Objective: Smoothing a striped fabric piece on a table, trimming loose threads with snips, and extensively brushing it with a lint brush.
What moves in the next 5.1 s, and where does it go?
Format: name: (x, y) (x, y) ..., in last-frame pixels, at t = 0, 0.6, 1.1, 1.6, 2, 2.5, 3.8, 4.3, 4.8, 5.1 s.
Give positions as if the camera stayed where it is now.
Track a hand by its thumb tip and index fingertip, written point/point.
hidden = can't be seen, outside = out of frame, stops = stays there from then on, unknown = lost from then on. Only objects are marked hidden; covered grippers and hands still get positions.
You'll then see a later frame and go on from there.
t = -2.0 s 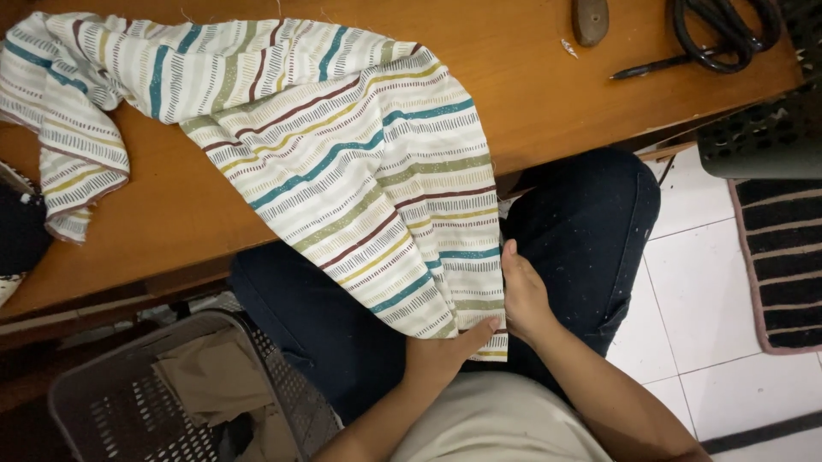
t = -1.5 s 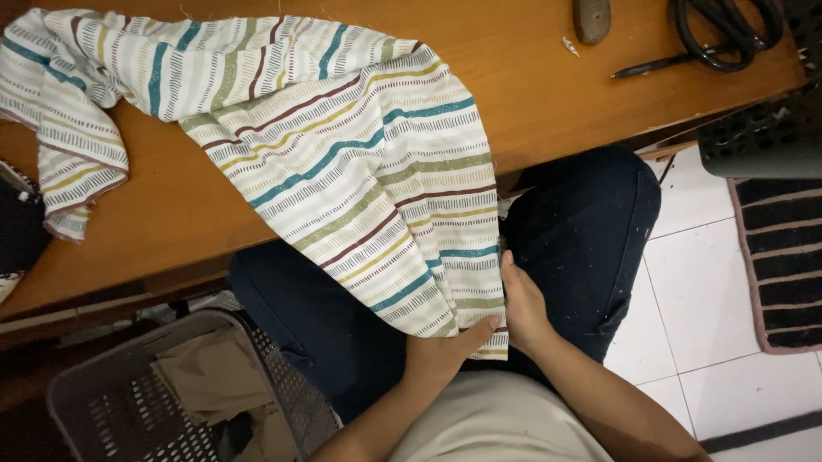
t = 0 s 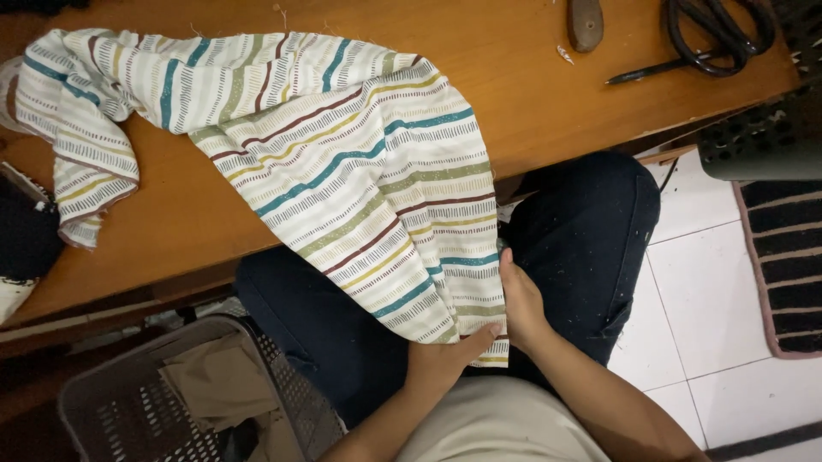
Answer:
small black thread snips: (503, 245) (504, 235) (504, 236) (503, 236) (505, 238) (503, 233) (504, 228) (504, 228) stops
right hand: (504, 250)/(477, 264) (510, 236)/(473, 252) (509, 239)/(474, 250) (507, 238)/(468, 249) (508, 244)/(479, 256) (507, 236)/(469, 254) (507, 230)/(464, 242) (510, 229)/(477, 249) (505, 222)/(471, 258) (507, 223)/(473, 256)

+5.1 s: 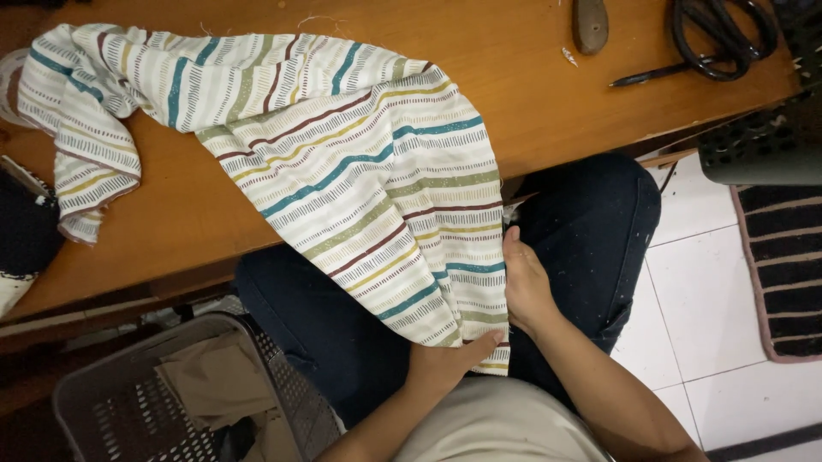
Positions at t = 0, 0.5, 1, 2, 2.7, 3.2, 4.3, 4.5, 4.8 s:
small black thread snips: (507, 226) (507, 225) (510, 225) (510, 225) (508, 218) (509, 218) (507, 211) (506, 206) (505, 199)
right hand: (511, 227)/(476, 259) (511, 226)/(475, 261) (516, 217)/(475, 236) (519, 220)/(485, 239) (512, 216)/(478, 247) (515, 217)/(480, 246) (512, 210)/(478, 232) (510, 205)/(479, 232) (509, 196)/(489, 236)

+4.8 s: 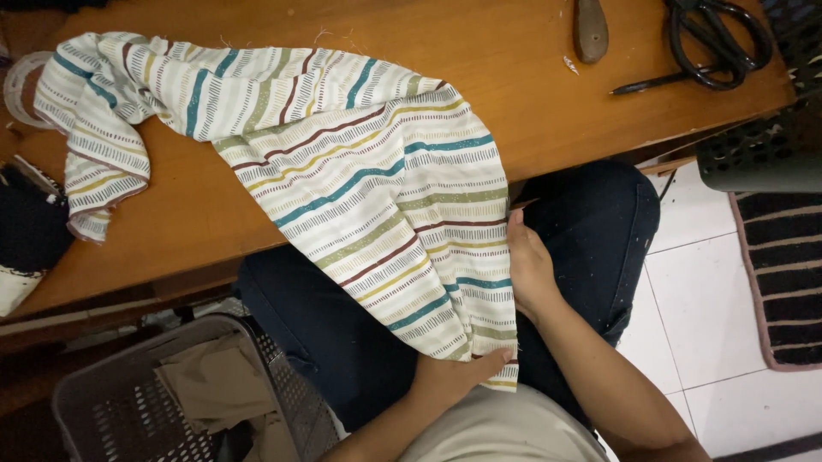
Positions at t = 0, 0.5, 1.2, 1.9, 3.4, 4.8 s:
striped white fabric: (372, 198) (372, 197) (372, 199) (371, 199) (373, 262) (383, 259)
small black thread snips: (511, 212) (511, 206) (509, 200) (509, 200) (583, 408) (531, 378)
left hand: (505, 351)/(484, 303) (505, 350)/(477, 296) (505, 353)/(482, 302) (506, 354)/(480, 299) (439, 362)/(451, 313) (519, 382)/(506, 349)
right hand: (515, 209)/(495, 247) (513, 208)/(473, 235) (513, 201)/(488, 236) (510, 199)/(485, 235) (534, 404)/(572, 429) (537, 358)/(518, 397)

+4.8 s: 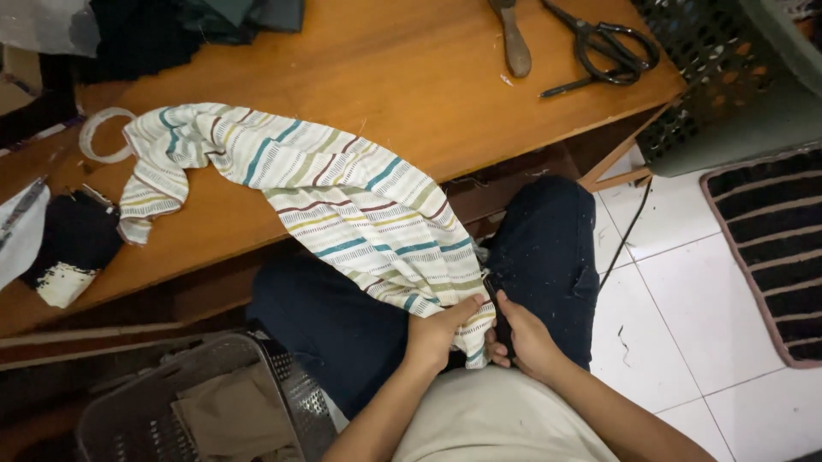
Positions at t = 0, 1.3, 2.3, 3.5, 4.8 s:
small black thread snips: (497, 308) (488, 285) stops
left hand: (479, 297)/(468, 276) (483, 299)/(459, 269) (484, 299)/(465, 269) (483, 301)/(461, 272) (474, 296)/(452, 268)

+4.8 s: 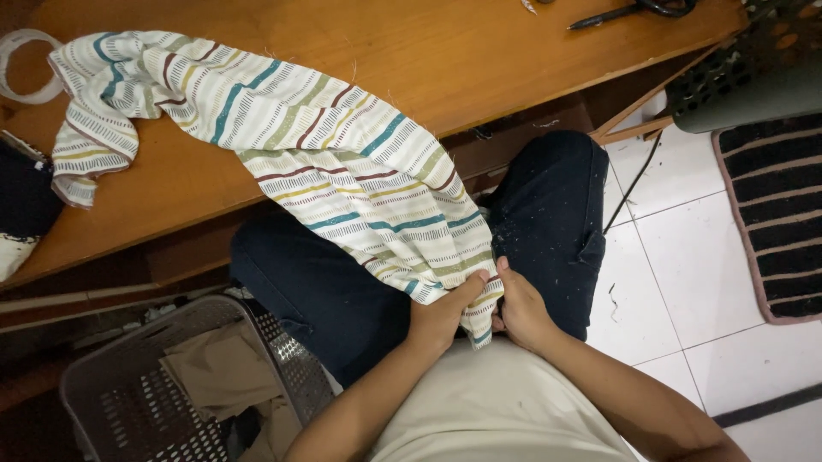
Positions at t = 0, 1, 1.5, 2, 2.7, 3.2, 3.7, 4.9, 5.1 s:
striped white fabric: (353, 177) (353, 176) (354, 177) (345, 178) (297, 192) (292, 13) (323, 38) (354, 52) (362, 55)
small black thread snips: (497, 263) (496, 263) (505, 266) (563, 285) (583, 295) (540, 131) (549, 173) (573, 189) (584, 189)
left hand: (483, 275)/(458, 241) (484, 278)/(455, 242) (486, 277)/(456, 242) (384, 284)/(383, 272) (97, 100)/(131, 48) outside outside outside outside
right hand: (505, 256)/(489, 295) (503, 255)/(489, 294) (513, 250)/(498, 289) (511, 285)/(543, 302) (543, 312)/(573, 309) (496, 152)/(524, 165) (511, 173)/(535, 185) (537, 187)/(560, 194) (545, 187)/(568, 194)

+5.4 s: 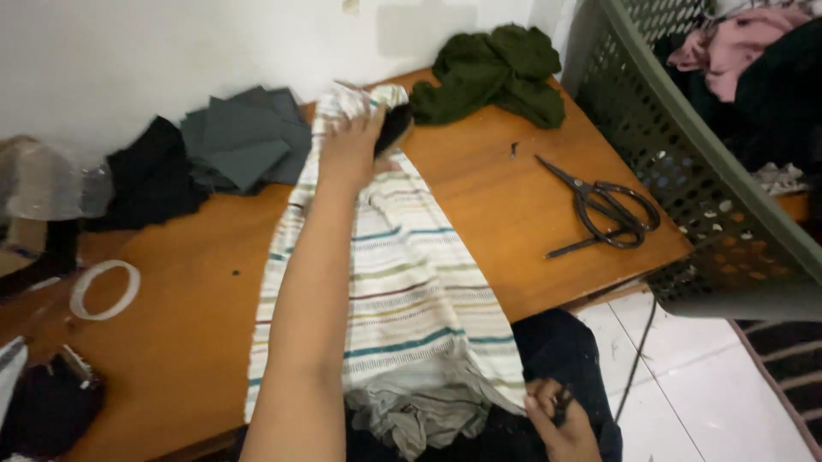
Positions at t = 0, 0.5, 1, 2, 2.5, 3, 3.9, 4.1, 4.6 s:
striped white fabric: (389, 263) (372, 274) (369, 297) (384, 290) (400, 291) (407, 286) (414, 291) stops
small black thread snips: (561, 407) (564, 402) (564, 408) (554, 415) (555, 430) (551, 434) (523, 443) (523, 447) (523, 437)
wooden-handled lint brush: (381, 141) (367, 194) stops
left hand: (405, 171)/(387, 114) (360, 375)/(300, 394) (262, 450)/(264, 441) (399, 424)/(397, 395) (457, 432)/(448, 390) (504, 418)/(488, 384) (513, 414)/(496, 379) (512, 420)/(494, 382) (520, 425)/(503, 392)
right hand: (529, 400)/(553, 415) (531, 390)/(549, 407) (530, 401)/(551, 421) (520, 414)/(539, 432) (520, 427)/(541, 446) (518, 428)/(539, 447) (533, 425)/(499, 430) (531, 430)/(499, 438) (531, 426)/(503, 445)

